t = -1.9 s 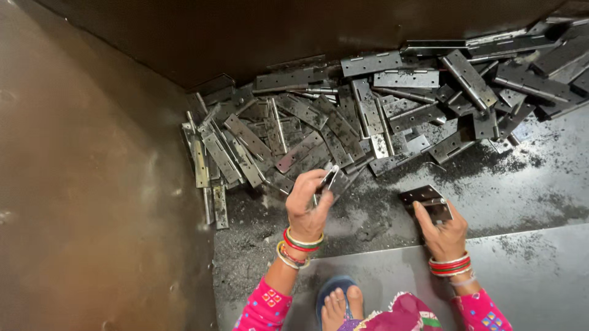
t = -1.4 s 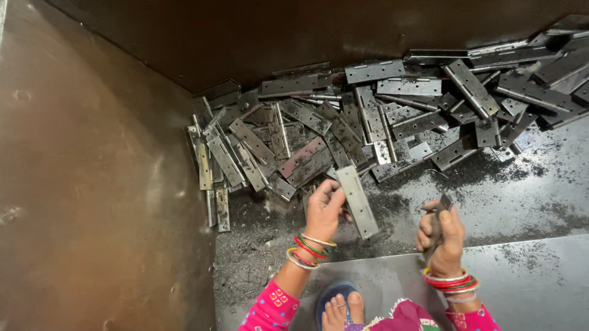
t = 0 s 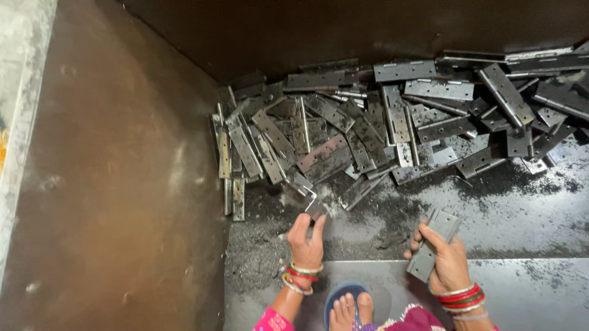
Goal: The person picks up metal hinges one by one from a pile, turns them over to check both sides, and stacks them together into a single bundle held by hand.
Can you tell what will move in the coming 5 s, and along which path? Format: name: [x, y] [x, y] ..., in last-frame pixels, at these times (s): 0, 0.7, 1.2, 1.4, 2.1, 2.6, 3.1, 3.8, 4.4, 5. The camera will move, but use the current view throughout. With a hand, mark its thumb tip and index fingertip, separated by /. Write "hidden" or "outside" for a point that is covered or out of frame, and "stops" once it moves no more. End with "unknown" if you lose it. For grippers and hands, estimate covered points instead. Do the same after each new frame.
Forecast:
first bundle of steel hinges: [433, 245] [418, 244] [421, 245] [423, 244] [421, 247] [419, 242] [409, 244] [416, 247] [421, 241] [417, 253]
folded steel hinge: [268, 158] [268, 158] [268, 158] [273, 172] [264, 176] [289, 179] hidden hidden hidden hidden
pink-stained steel hinge: [321, 154] [321, 154] [321, 154] [321, 154] [321, 154] [321, 154] [321, 154] [321, 158] [371, 215] hidden
left hand: [324, 218]/[319, 215] [332, 191]/[308, 183] [294, 196]/[271, 186] [294, 185]/[275, 186] [276, 176]/[272, 178] [297, 186]/[292, 186] [343, 177]/[331, 165] [323, 170]/[315, 170] [379, 203]/[369, 190] [341, 176]/[334, 162]
right hand: [425, 227]/[422, 223] [408, 233]/[403, 230] [413, 235]/[408, 231] [414, 235]/[409, 231] [415, 237]/[411, 233] [411, 233]/[409, 227] [398, 239]/[393, 229] [408, 243]/[403, 233] [430, 234]/[418, 222] [413, 245]/[406, 231]

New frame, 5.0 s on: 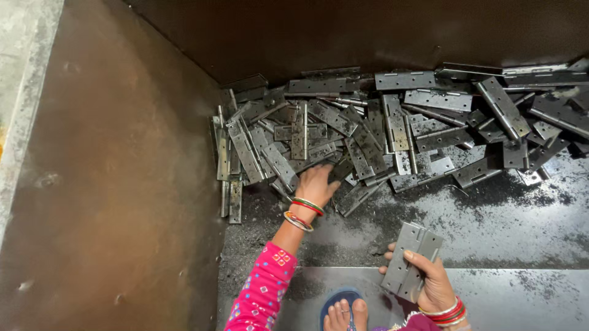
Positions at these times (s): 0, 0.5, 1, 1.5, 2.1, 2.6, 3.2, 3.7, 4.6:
dusty steel hinge: [339, 171] [320, 173] [331, 194] hidden hidden hidden hidden hidden hidden
grey steel hinge: [280, 167] [280, 167] [280, 167] [280, 167] [271, 168] [293, 189] [375, 204] hidden hidden
folded steel hinge: [285, 194] [285, 194] [285, 194] [285, 194] [285, 194] [285, 194] [285, 194] [287, 208] [288, 197]
left hand: [338, 182]/[331, 168] [320, 178]/[315, 177] [348, 189]/[346, 189] [307, 181]/[275, 174] [280, 164]/[273, 161] [281, 180]/[287, 173] [381, 216]/[374, 204] [306, 210]/[308, 206] [297, 201]/[293, 197]
right hand: [408, 253]/[401, 239] [412, 253]/[405, 239] [417, 249]/[407, 235] [416, 252]/[404, 237] [410, 256]/[401, 239] [414, 255]/[405, 239] [430, 243]/[409, 233] [428, 254]/[405, 239] [420, 253]/[399, 237]

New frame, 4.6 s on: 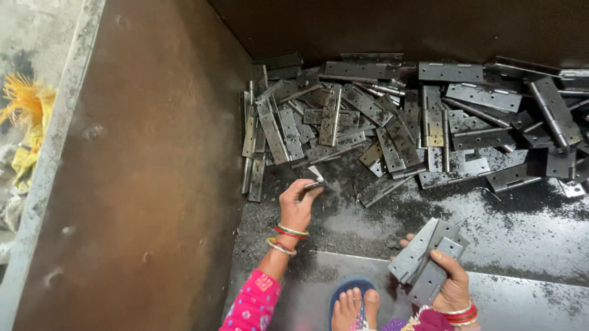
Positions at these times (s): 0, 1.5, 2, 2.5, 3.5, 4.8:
first bundle of steel hinges: [429, 261] outside hidden hidden hidden hidden
second bundle of steel hinges: hidden hidden hidden hidden [294, 142] [311, 152]
left hand: [315, 187]/[311, 182] [369, 214]/[374, 204] [331, 183]/[322, 172] [300, 140]/[269, 134] [284, 144]/[272, 132] [301, 156]/[286, 151]
right hand: [434, 254]/[413, 236] outside [450, 237]/[461, 220] [395, 225]/[398, 212] [305, 141]/[320, 140] [308, 157]/[326, 149]

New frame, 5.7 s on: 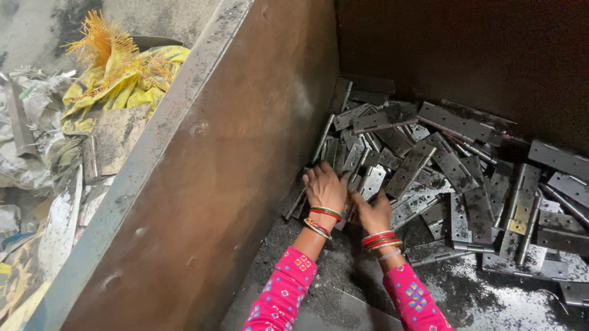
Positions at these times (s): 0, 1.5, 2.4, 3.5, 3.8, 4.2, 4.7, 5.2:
second bundle of steel hinges: [359, 188] outside outside outside [509, 318] outside [484, 330] [460, 310]
left hand: [351, 170]/[324, 162] outside/[536, 295] [513, 328]/[519, 302] outside/[554, 316] outside/[522, 317] outside [475, 316]/[497, 307] [473, 296]/[485, 302]
right hand: [352, 189]/[369, 185] outside/[563, 327] [528, 323]/[520, 313] outside [493, 330]/[522, 318] outside outside/[526, 324] outside

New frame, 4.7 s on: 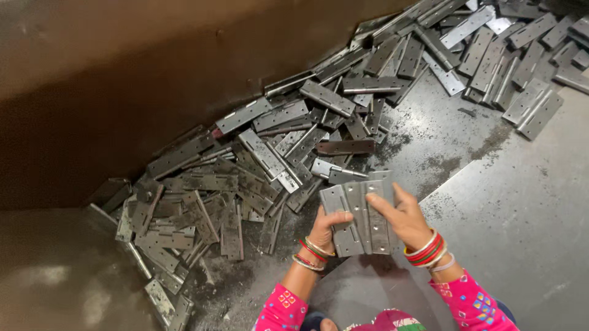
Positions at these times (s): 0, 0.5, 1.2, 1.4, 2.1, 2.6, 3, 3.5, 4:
second bundle of steel hinges: [361, 216] [343, 221] [338, 226] [338, 228] [337, 233] [329, 235] [317, 239] stops
left hand: [348, 217]/[354, 195] [336, 208]/[348, 199] [335, 214]/[349, 202] [329, 218]/[351, 197] [321, 222]/[345, 210] [325, 226]/[332, 214] [311, 231]/[319, 214] [308, 231]/[319, 216] [310, 231]/[324, 220]
right hand: [374, 198]/[369, 187] [394, 196]/[385, 185] [345, 232]/[349, 217] [363, 223]/[365, 212] [395, 206]/[393, 202] [353, 214]/[354, 200] [354, 191]/[361, 176] [355, 177]/[352, 162] [355, 162]/[354, 147]

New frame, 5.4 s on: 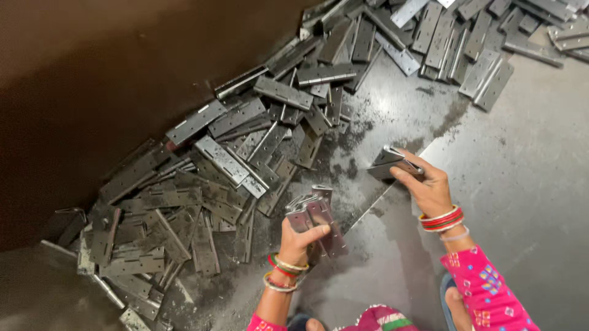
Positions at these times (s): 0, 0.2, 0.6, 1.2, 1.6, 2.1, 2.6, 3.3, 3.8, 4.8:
second bundle of steel hinges: [315, 225] [308, 229] [304, 233] [305, 238] [301, 243] [286, 255] [296, 257] [358, 230] [402, 215] [420, 224]
rusty brown hinge: [396, 164] [398, 159] [456, 146] [423, 169] [469, 173] hidden hidden hidden hidden hidden
shiny silver hinge: hidden hidden [367, 141] [367, 141] [367, 141] [367, 141] [362, 128] hidden hidden hidden
left hand: [327, 229]/[323, 215] [312, 227]/[309, 206] [306, 227]/[304, 208] [307, 232]/[308, 212] [302, 236]/[302, 216] [285, 248]/[285, 225] [294, 249]/[295, 227] [374, 229]/[355, 205] [390, 235]/[400, 197] [398, 227]/[414, 209]
right hand: [395, 174]/[400, 153] [397, 164]/[404, 152] [471, 119]/[466, 123] [411, 177]/[419, 147] [453, 176]/[473, 176] [344, 191]/[357, 189] [370, 140]/[370, 129] [381, 215]/[375, 204] [383, 232]/[398, 200] [406, 235]/[416, 216]

